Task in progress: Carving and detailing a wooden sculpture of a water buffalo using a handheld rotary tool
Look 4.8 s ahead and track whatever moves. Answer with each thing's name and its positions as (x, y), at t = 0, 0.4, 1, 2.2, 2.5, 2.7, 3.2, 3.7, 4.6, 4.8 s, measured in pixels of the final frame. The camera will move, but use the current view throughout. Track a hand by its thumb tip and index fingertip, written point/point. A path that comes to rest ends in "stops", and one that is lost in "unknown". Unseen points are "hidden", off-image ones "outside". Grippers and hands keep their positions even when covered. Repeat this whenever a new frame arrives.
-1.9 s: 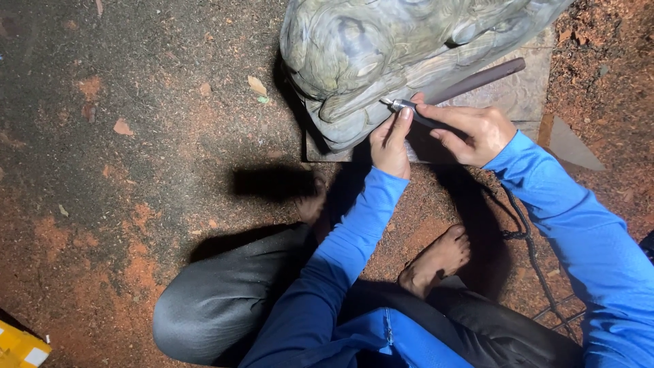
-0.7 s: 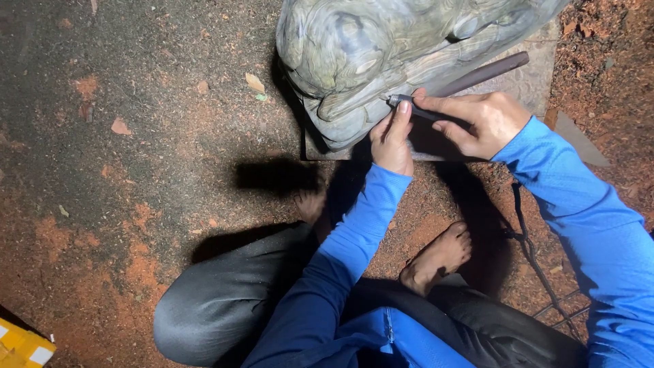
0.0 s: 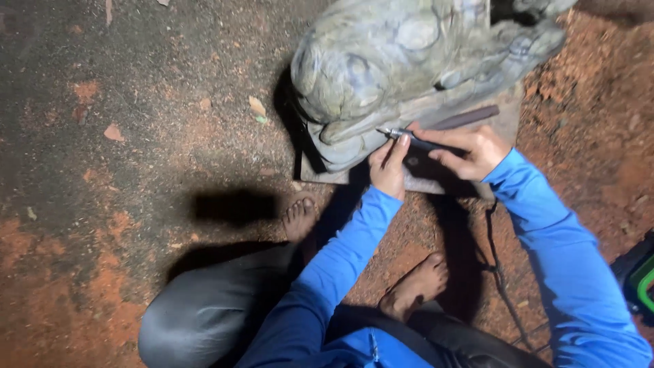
black handheld rotary tool: (424, 144) (423, 142) (424, 141) (429, 137) (430, 136) (430, 136) (429, 136) (429, 136) (437, 138) (413, 151)
left hand: (413, 130)/(412, 127) (411, 129)/(409, 128) (412, 130)/(409, 128) (413, 129)/(411, 127) (413, 129)/(410, 126) (413, 129)/(410, 127) (413, 128)/(410, 126) (413, 128)/(410, 124) (421, 126)/(422, 124) (396, 135)/(402, 131)
right hand: (436, 157)/(424, 138) (432, 154)/(422, 136) (432, 152)/(419, 134) (440, 150)/(422, 129) (441, 149)/(423, 129) (441, 148)/(422, 129) (439, 148)/(422, 129) (440, 148)/(423, 129) (447, 153)/(431, 130) (420, 164)/(402, 144)

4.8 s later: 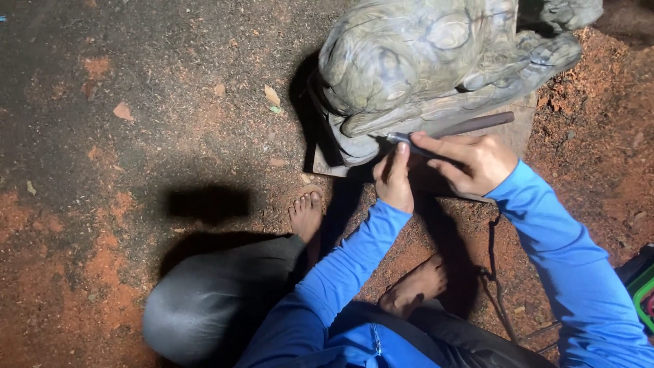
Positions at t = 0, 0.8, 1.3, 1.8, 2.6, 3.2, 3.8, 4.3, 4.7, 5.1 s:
black handheld rotary tool: (427, 151) (412, 149) (408, 145) outside (535, 147) (565, 147) (588, 161) (576, 149) (571, 159) (576, 165)
wooden water buffalo sculpture: (448, 54) (448, 54) (448, 54) (448, 54) (448, 54) (448, 54) (448, 54) (447, 67) (435, 57) (430, 47)
left hand: (412, 134)/(417, 131) (398, 141)/(404, 139) (391, 137)/(399, 141) (479, 131)/(477, 128) (469, 173)/(466, 181) (406, 255)/(394, 247) (350, 166)/(296, 119) (360, 173)/(313, 128) (339, 153)/(304, 104) (323, 134)/(295, 87)
right hand: (433, 164)/(417, 144) (418, 161)/(401, 139) (410, 158)/(402, 132) (609, 118)/(620, 127) (521, 163)/(561, 126) (533, 163)/(543, 154) (557, 166)/(551, 169) (544, 156)/(541, 160) (539, 165)/(542, 168) (541, 173)/(544, 177)

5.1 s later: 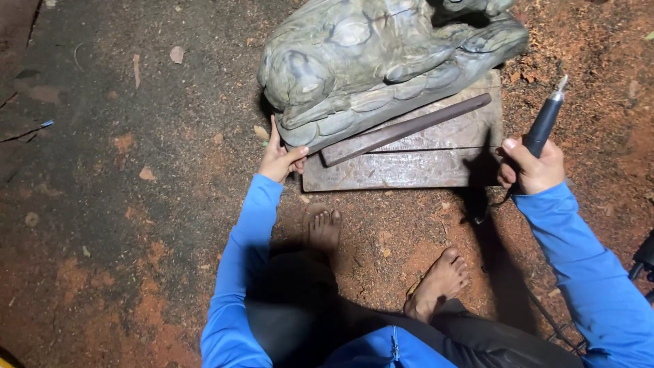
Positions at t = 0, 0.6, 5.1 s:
black handheld rotary tool: (542, 127) (638, 123) outside
left hand: (303, 150)/(275, 116) (314, 172)/(297, 180) (323, 117)/(267, 64)
right hand: (510, 143)/(516, 146) (595, 135)/(596, 141) outside/(647, 181)

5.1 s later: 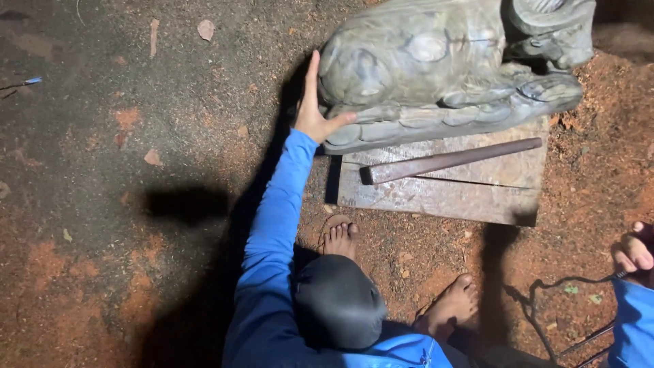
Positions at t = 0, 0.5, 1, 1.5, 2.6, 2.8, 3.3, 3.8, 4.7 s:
black handheld rotary tool: (648, 240) (648, 268) (642, 231) (566, 151) (537, 94) (542, 104) (537, 133) (501, 122) (395, 109)
wooden water buffalo sculpture: (441, 67) (461, 40) stops
dark brown wooden stick: (452, 159) (462, 170) (402, 212) (237, 246) (245, 229) stops
left hand: (357, 116)/(315, 52) (405, 200)/(398, 164) (351, 237)/(333, 213) (210, 310)/(201, 290) outside/(271, 346) outside outside unknown
right hand: outside/(640, 225) (653, 249)/(648, 257) (608, 224)/(594, 234) (549, 177)/(565, 158) (528, 126)/(532, 105) (527, 138)/(532, 124) (518, 166)/(517, 156) (487, 159)/(491, 141) (401, 120)/(380, 101)

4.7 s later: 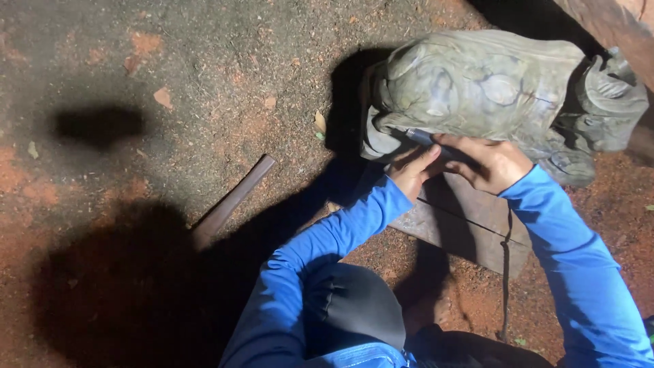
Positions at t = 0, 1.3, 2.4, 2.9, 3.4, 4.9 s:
black handheld rotary tool: (446, 149) (447, 145) (452, 140) (457, 142) (446, 160) outside
left hand: (441, 148)/(439, 137) (432, 142)/(446, 144) (438, 140)/(447, 139) (441, 142)/(451, 141) (438, 149)/(440, 137) (540, 324)/(545, 312)
right hand: (451, 164)/(439, 138) (458, 157)/(437, 129) (464, 152)/(444, 126) (468, 159)/(451, 130) (451, 184)/(442, 151) (623, 112)/(624, 111)

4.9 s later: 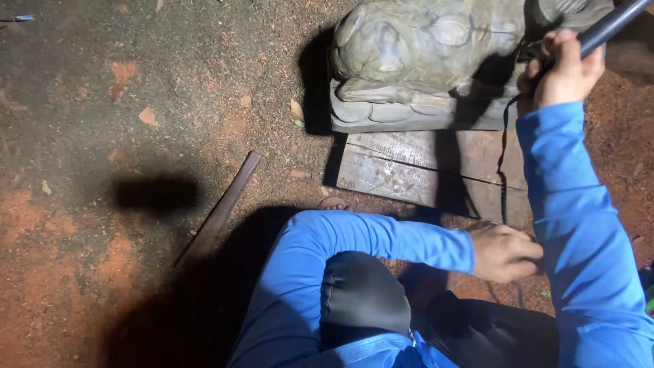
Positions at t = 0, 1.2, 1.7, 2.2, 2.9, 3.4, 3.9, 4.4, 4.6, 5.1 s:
black handheld rotary tool: (605, 29) (533, 100) (497, 78) (462, 56) (446, 166) (428, 135) (436, 124) (434, 119) stops
left hand: (528, 268)/(533, 256) (543, 94)/(538, 103) unknown
right hand: (567, 39)/(568, 37) (513, 140)/(575, 85) (380, 288)/(371, 280) outside (449, 186)/(455, 144) (432, 146)/(426, 114) (440, 131)/(428, 107) (441, 127)/(428, 107) (441, 127)/(430, 107) (437, 126)/(429, 100)

